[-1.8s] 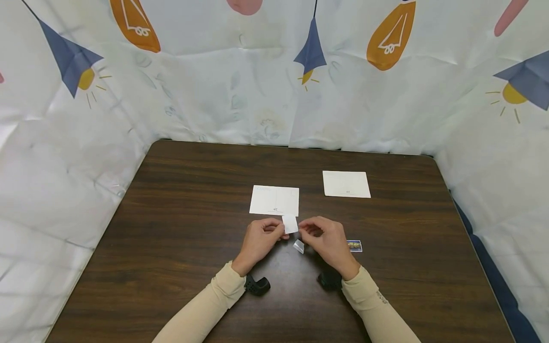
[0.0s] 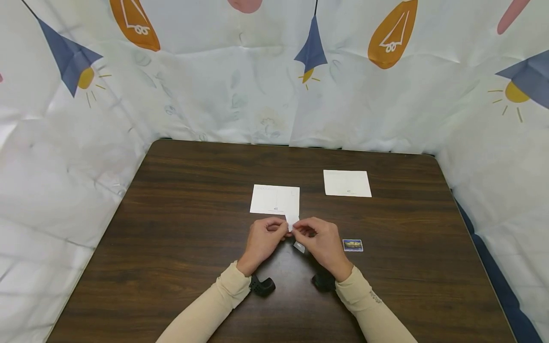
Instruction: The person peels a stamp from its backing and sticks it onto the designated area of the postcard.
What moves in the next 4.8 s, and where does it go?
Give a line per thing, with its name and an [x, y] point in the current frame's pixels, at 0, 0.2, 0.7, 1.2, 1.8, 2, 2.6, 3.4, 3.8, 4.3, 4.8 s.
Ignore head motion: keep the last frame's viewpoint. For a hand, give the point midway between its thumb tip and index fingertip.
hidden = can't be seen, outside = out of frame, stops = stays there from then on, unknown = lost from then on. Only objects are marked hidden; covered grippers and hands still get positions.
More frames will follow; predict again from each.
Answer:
white stamp with floral print: [291, 223] [292, 222] [293, 218] [294, 220] [293, 219] [293, 220] [292, 201] [293, 189] [294, 192] stops
left hand: [280, 228] [280, 227] [283, 226] [281, 223] [281, 224] [281, 225] [261, 210] [255, 203] stops
right hand: [285, 233] [283, 232] [286, 230] [293, 225] [292, 224] [290, 222] [290, 203] [290, 190] [291, 193] stops

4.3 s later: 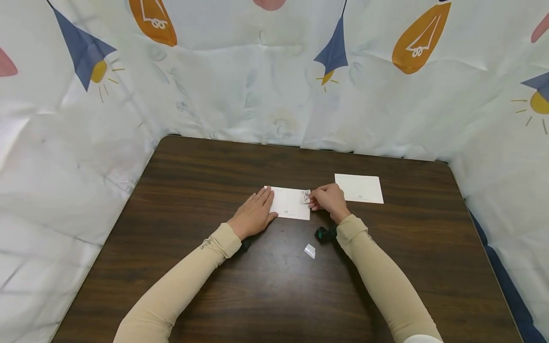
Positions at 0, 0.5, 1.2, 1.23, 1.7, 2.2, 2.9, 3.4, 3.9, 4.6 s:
right hand: [302, 197] [303, 198] [301, 198] [301, 198] [300, 199] [301, 200] [304, 194] [298, 197] [289, 214] [289, 215]

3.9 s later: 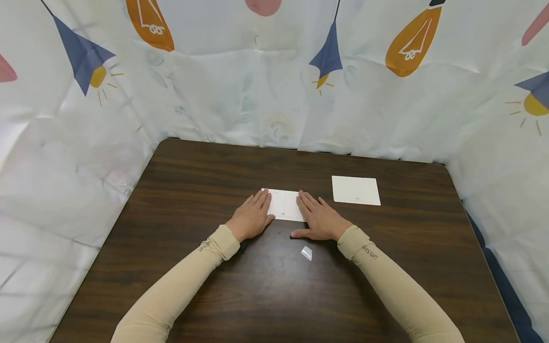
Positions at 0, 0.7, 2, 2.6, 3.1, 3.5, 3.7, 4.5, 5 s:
left hand: [263, 208] [264, 208] [279, 194] [297, 191] [311, 190] unknown
right hand: [285, 216] [286, 216] [346, 203] [361, 234] [360, 248] [361, 251] [360, 253] [359, 258] [359, 258]

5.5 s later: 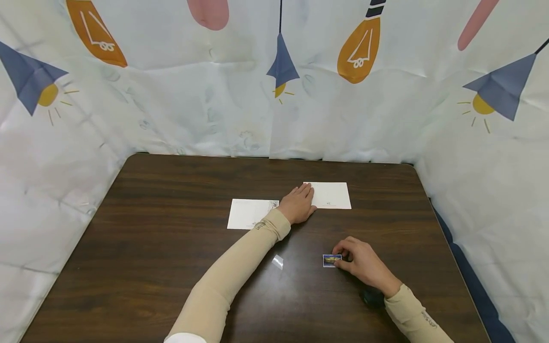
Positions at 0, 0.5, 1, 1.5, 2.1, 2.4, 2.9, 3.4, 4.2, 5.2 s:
blue and yellow picture stamp: [332, 260] [334, 260] [333, 256] [333, 246] [335, 229] [335, 227] [330, 230] [325, 233] stops
right hand: [327, 264] [329, 261] [331, 257] [331, 246] [333, 228] [335, 226] [328, 229] [323, 233] [329, 231] [326, 237]

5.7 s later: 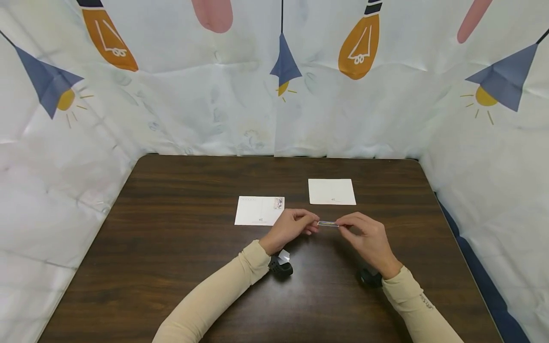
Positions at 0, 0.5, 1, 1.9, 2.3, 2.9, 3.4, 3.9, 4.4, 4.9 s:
right hand: [330, 229] [331, 228] [331, 229] [330, 226] [321, 230] [317, 233] [315, 232] [314, 233] [313, 235] [311, 237]

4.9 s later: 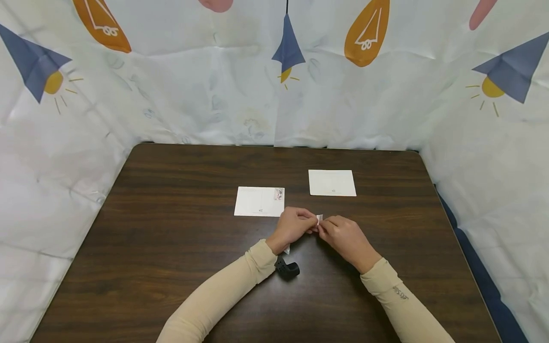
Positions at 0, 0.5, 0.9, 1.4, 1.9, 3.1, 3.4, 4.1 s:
blue and yellow picture stamp: [320, 219] [319, 220] [317, 222] [318, 228] [317, 230] [318, 217] [319, 213] [319, 208]
right hand: [313, 229] [313, 229] [311, 228] [310, 234] [310, 234] [311, 225] [312, 222] [314, 217]

